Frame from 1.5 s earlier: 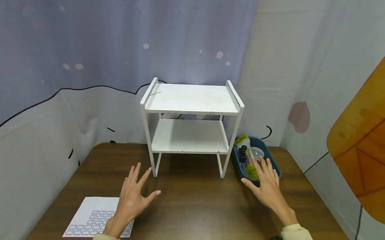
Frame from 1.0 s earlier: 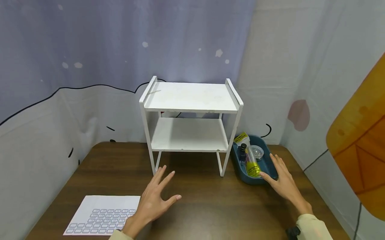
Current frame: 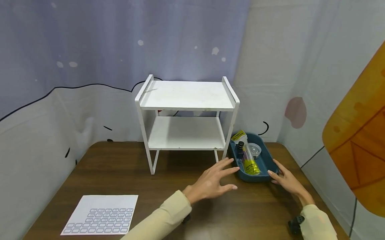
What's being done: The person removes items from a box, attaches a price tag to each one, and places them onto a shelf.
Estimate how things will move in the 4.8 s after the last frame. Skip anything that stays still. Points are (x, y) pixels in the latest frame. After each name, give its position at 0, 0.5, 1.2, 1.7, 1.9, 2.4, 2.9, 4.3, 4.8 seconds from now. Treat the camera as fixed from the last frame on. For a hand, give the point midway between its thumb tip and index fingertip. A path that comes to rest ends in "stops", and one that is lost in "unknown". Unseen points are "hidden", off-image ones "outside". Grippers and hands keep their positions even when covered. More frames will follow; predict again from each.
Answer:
yellow pack of paintbrushes: (246, 153) (246, 153) (246, 151) (246, 150) (246, 150) (245, 150) (245, 150) (261, 150) (263, 147)
left hand: (235, 177) (249, 162) (253, 162) (251, 166) (251, 166) (252, 166) (250, 167) (260, 144) (262, 137)

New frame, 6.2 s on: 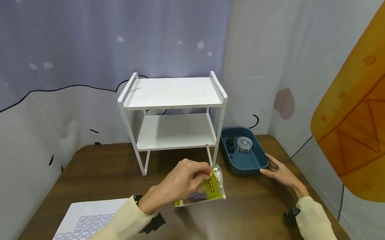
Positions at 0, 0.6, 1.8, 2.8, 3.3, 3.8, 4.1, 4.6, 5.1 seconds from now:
yellow pack of paintbrushes: (201, 192) (182, 213) (174, 217) stops
left hand: (209, 177) (200, 196) (198, 202) (128, 178) (85, 196) (69, 207) (70, 209) (70, 214) (73, 206)

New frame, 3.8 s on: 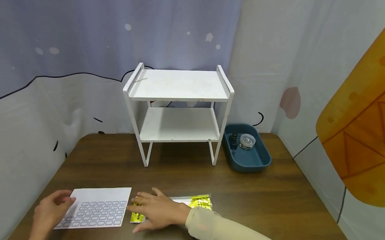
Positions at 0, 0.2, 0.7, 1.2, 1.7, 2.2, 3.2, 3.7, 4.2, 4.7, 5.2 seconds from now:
white sheet of price labels: (94, 208) (94, 208) (94, 208) (97, 206) (97, 204) (95, 205) (107, 184) (129, 183) (141, 182) stops
left hand: (72, 194) (73, 196) (73, 201) (76, 193) (73, 185) (80, 196) (93, 176) (117, 173) (132, 169) (136, 169) (138, 168)
right hand: (129, 217) (119, 228) (115, 234) (115, 234) unknown

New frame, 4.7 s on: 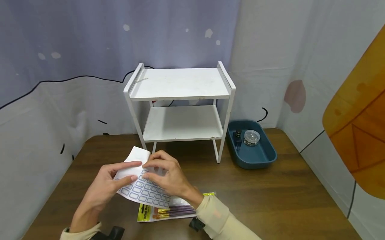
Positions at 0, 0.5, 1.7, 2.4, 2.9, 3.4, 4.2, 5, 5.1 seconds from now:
white sheet of price labels: (144, 180) (144, 180) (151, 187) (101, 193) (101, 199) (101, 204) stops
small price tag sticker: hidden (146, 172) (151, 174) (174, 174) (185, 183) (189, 187) (189, 190) (182, 202) (182, 204)
left hand: (140, 169) (141, 168) (139, 172) (88, 185) unknown
right hand: (142, 171) (145, 171) (152, 173) (173, 173) (182, 183) (185, 186) (187, 190) (179, 201) (179, 202)

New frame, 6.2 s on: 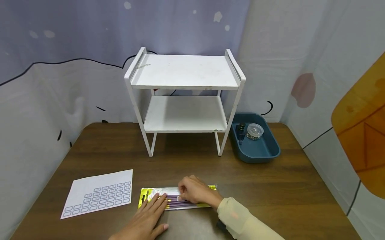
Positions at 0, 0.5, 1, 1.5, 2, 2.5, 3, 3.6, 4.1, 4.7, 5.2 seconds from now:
left hand: (168, 212) (168, 212) (168, 212) (168, 212) (167, 212) (168, 212) (159, 185) (136, 130) (129, 103) (131, 97) (130, 96)
right hand: (179, 196) (178, 197) (180, 205) (184, 204) (187, 203) (189, 197) stops

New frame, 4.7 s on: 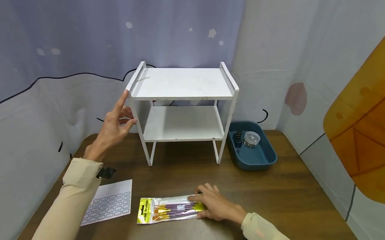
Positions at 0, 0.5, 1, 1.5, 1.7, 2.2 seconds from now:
yellow pack of paintbrushes: (177, 209) (178, 206) (179, 205) (184, 197) (188, 190) (199, 158)
small price tag sticker: (180, 207) (181, 206) (182, 204) (187, 196) (192, 188) (204, 157)
right hand: (189, 206) (188, 206) (189, 204) (195, 197) (200, 190) (215, 160)

